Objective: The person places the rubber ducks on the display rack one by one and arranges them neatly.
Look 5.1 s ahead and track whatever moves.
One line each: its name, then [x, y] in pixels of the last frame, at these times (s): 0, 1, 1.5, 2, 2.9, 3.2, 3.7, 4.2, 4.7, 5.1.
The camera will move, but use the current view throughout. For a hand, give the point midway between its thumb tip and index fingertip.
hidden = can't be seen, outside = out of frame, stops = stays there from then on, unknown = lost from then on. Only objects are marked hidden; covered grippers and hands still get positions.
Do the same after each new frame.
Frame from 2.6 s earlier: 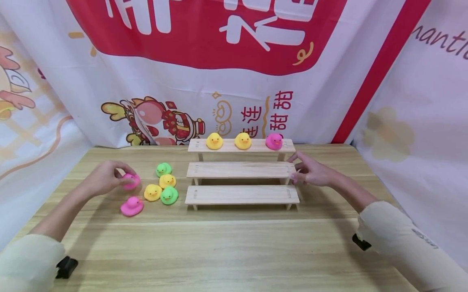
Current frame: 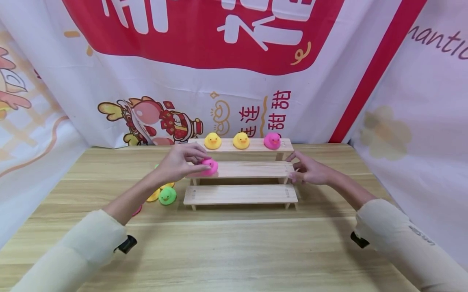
pink rubber duck: [209, 167] [261, 168] [273, 167] stops
left hand: [207, 164] [263, 163] [273, 164] [275, 164] [235, 166] [206, 159] [168, 155] [158, 166] stops

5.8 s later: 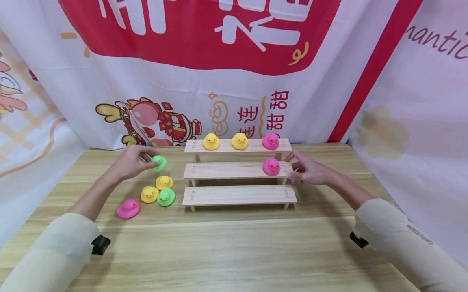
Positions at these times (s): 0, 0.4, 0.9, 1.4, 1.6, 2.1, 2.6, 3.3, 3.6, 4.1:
green rubber duck: [159, 163] [165, 161] [173, 164] [187, 167] [193, 166] [214, 166] [233, 166] [240, 168] stops
left hand: [157, 161] [162, 160] [170, 162] [184, 165] [191, 165] [212, 164] [232, 164] [239, 166] [239, 166] [231, 163]

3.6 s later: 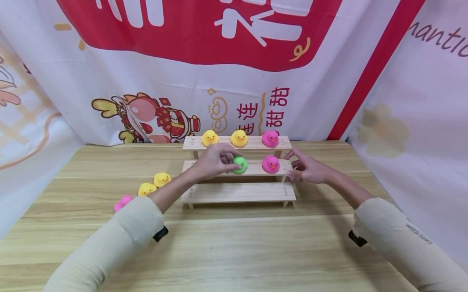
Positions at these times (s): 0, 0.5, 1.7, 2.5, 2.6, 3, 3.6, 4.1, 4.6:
yellow rubber duck: [162, 179] [162, 179] [163, 179] [163, 179] [163, 179] [163, 178] [163, 169] [168, 167] [184, 166]
left hand: [239, 164] [230, 161] [163, 177] [164, 178] [164, 178] [164, 176] [162, 168] [167, 166] [181, 165]

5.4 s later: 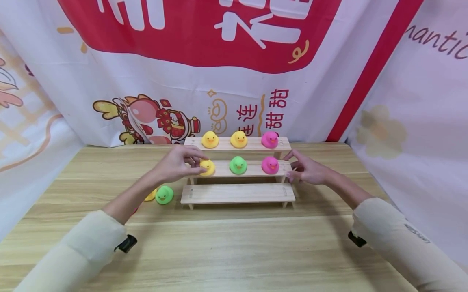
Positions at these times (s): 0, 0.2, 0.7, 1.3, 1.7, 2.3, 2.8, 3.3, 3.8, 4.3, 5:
pink rubber duck: [136, 210] [136, 210] [136, 210] [136, 210] [136, 210] [136, 210] [136, 210] [126, 207] [127, 201] [128, 194] [134, 177]
left hand: [204, 166] [207, 167] [209, 166] [208, 165] [197, 162] [156, 175] [134, 190] [133, 198] [131, 197] [131, 191] [136, 174]

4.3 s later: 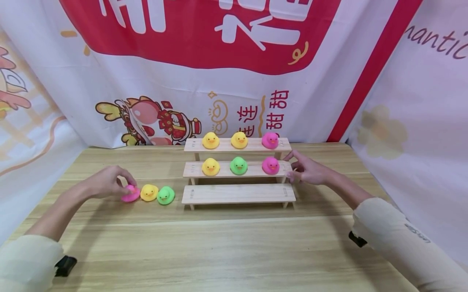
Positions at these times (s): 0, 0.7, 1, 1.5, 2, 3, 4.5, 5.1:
pink rubber duck: [130, 193] [136, 176] [143, 174] [154, 174] [170, 180] [208, 186] [263, 191] [271, 191]
left hand: [132, 191] [138, 175] [145, 173] [157, 175] [170, 180] [206, 187] [264, 192] [273, 191]

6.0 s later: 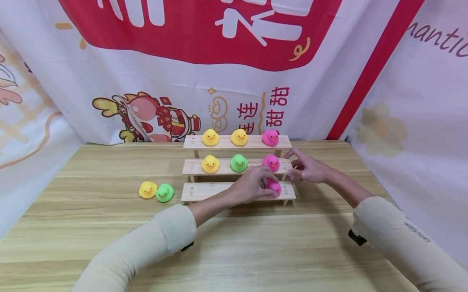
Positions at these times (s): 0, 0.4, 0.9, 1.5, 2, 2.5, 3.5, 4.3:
yellow rubber duck: [148, 190] [148, 190] [148, 190] [148, 190] [148, 190] [148, 190] [151, 176] [172, 176]
left hand: [274, 188] [267, 186] [235, 190] [176, 185] [148, 187] [150, 189] [148, 176] [169, 175]

